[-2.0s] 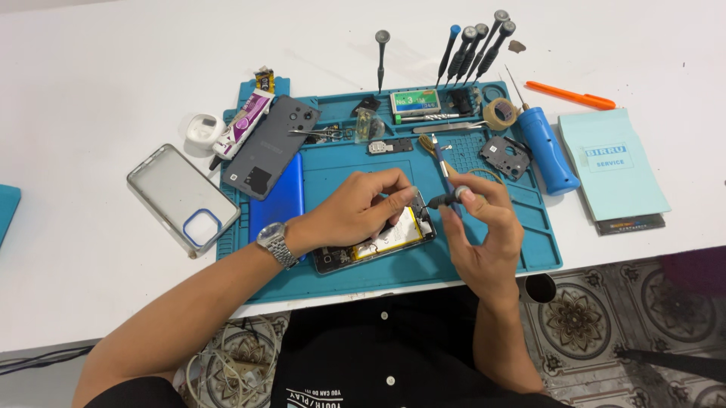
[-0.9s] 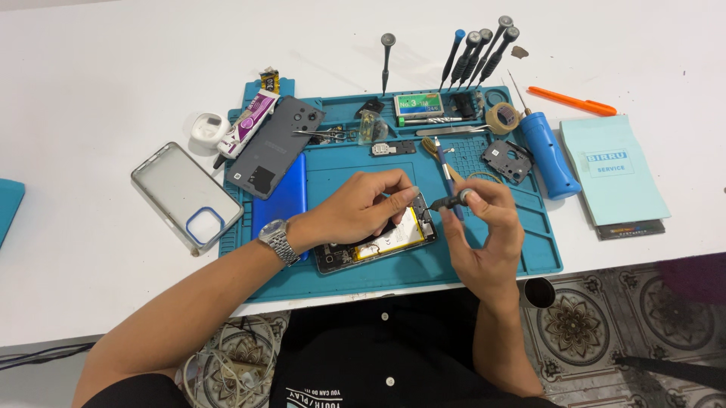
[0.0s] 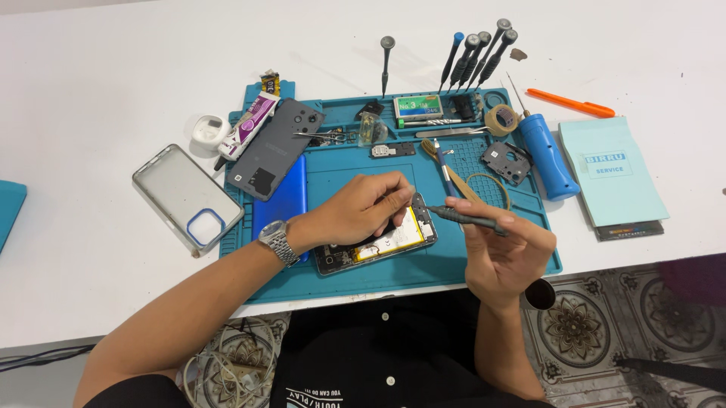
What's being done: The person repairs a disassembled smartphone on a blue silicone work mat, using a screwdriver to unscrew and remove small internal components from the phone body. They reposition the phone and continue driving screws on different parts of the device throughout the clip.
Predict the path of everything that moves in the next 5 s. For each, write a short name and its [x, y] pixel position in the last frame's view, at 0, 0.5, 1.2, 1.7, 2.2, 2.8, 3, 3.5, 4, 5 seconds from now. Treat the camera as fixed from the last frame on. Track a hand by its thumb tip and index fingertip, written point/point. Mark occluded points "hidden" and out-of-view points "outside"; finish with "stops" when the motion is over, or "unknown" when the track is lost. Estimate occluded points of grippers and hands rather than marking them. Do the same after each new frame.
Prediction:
dark gray precision screwdriver: [463, 219] [459, 218] [464, 210] [454, 205] [453, 204] [449, 207] [448, 208] [450, 215] [449, 208] [450, 207]
left hand: [410, 194]/[407, 209] [412, 197]/[407, 213] [415, 198]/[415, 199] [416, 197]/[416, 194] [417, 194]/[416, 197] [417, 198]/[418, 196] [417, 196]/[416, 196] [412, 206]/[415, 198] [424, 247]/[414, 221] [417, 239]/[407, 211]
right hand: [467, 223]/[502, 215] [462, 225]/[496, 215] [469, 215]/[508, 209] [452, 211]/[481, 198] [451, 209]/[479, 197] [448, 214]/[476, 205] [444, 215]/[470, 206] [448, 222]/[477, 212] [448, 217]/[476, 206] [451, 215]/[477, 205]

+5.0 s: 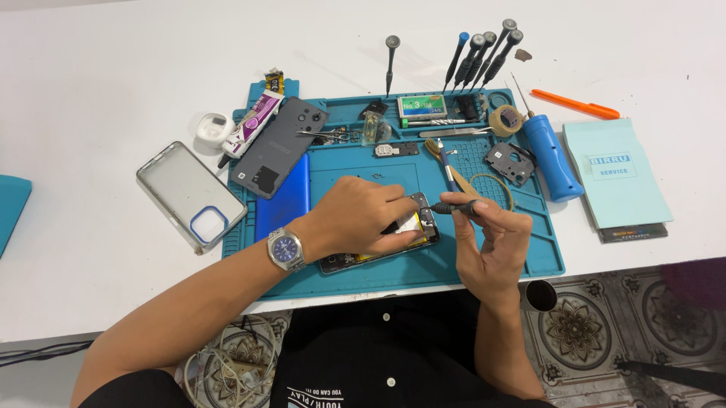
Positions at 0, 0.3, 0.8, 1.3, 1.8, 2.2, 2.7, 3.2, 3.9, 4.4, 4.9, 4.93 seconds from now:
left hand: [420, 239]/[410, 211] [420, 240]/[416, 209] [421, 239]/[415, 208] [423, 239]/[417, 210] [421, 238]/[417, 209] [421, 238]/[416, 209] [422, 239]/[417, 208] [418, 237]/[416, 207] [418, 235]/[413, 209] [420, 235]/[416, 208] [378, 164]/[374, 158] [376, 164]/[372, 159]
right hand: [455, 216]/[481, 206] [457, 215]/[483, 205] [459, 212]/[483, 203] [459, 214]/[482, 203] [460, 212]/[484, 201] [461, 211]/[485, 202] [464, 210]/[488, 201] [459, 214]/[483, 207] [459, 213]/[483, 206] [456, 214]/[478, 205] [441, 214]/[460, 191] [442, 214]/[461, 191]

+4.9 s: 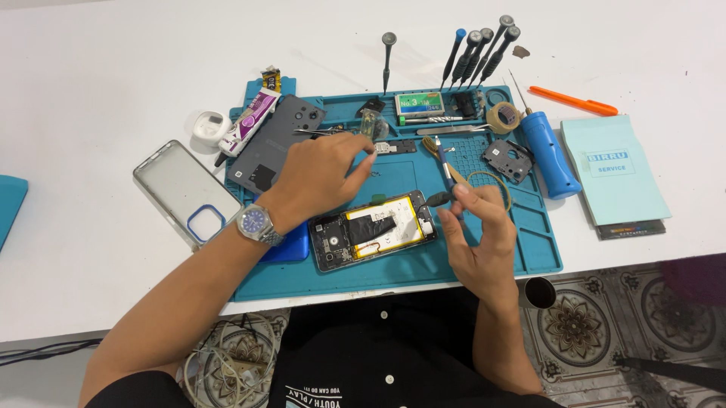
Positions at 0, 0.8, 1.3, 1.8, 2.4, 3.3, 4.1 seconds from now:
left hand: [373, 161]/[369, 156] [371, 178]/[367, 174] [376, 175]/[369, 169] [374, 170]/[367, 165] [371, 174]/[365, 171] [375, 176]/[368, 171] [396, 178]/[386, 184]

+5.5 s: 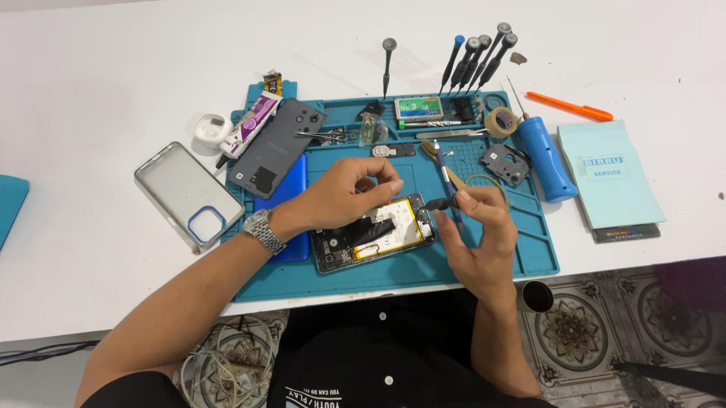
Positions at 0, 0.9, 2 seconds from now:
dark gray precision screwdriver: [442, 203] [470, 219] [465, 217]
left hand: [399, 190]/[393, 198] [409, 209]/[403, 215] [410, 210]/[404, 215]
right hand: [436, 214]/[461, 193] [466, 222]/[514, 222] [460, 223]/[505, 219]

